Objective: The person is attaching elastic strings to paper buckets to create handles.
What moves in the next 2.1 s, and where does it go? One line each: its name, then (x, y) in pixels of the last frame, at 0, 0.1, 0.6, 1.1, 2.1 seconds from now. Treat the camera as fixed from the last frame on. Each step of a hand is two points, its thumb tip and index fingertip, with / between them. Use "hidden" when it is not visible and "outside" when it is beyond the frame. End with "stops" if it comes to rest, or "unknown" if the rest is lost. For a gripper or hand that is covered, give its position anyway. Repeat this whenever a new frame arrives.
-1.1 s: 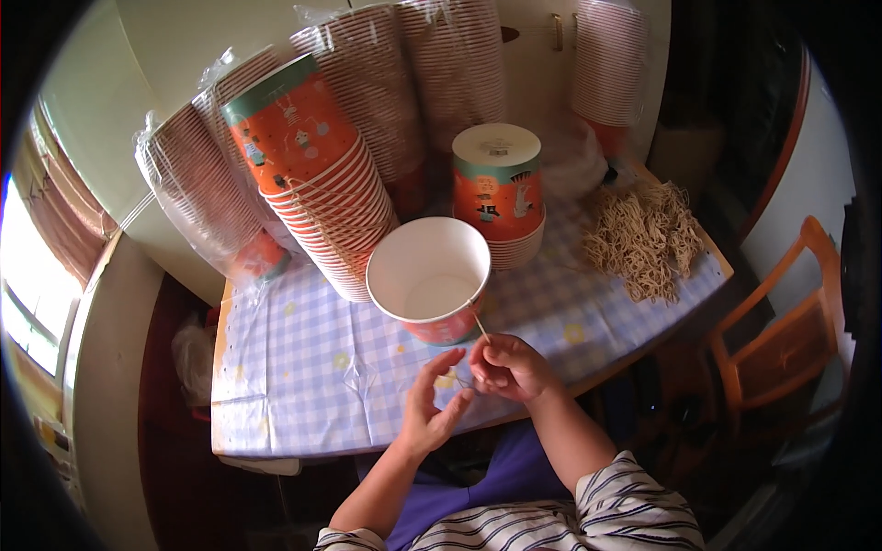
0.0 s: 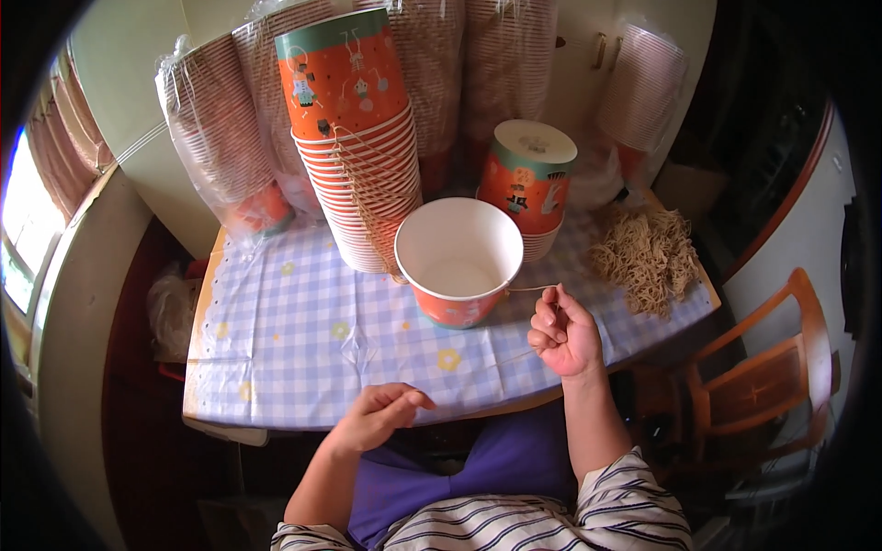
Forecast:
tan elastic string: (546, 314) (529, 346) (483, 355) (477, 342) (492, 335)
left hand: (417, 393)/(430, 407) (390, 385)/(407, 399) (423, 359)/(432, 387) (427, 354)/(441, 375) (441, 380)/(449, 388)
right hand: (562, 284)/(550, 296) (556, 286)/(545, 298) (528, 328)/(542, 305) (446, 370)/(438, 353) (443, 395)/(431, 356)

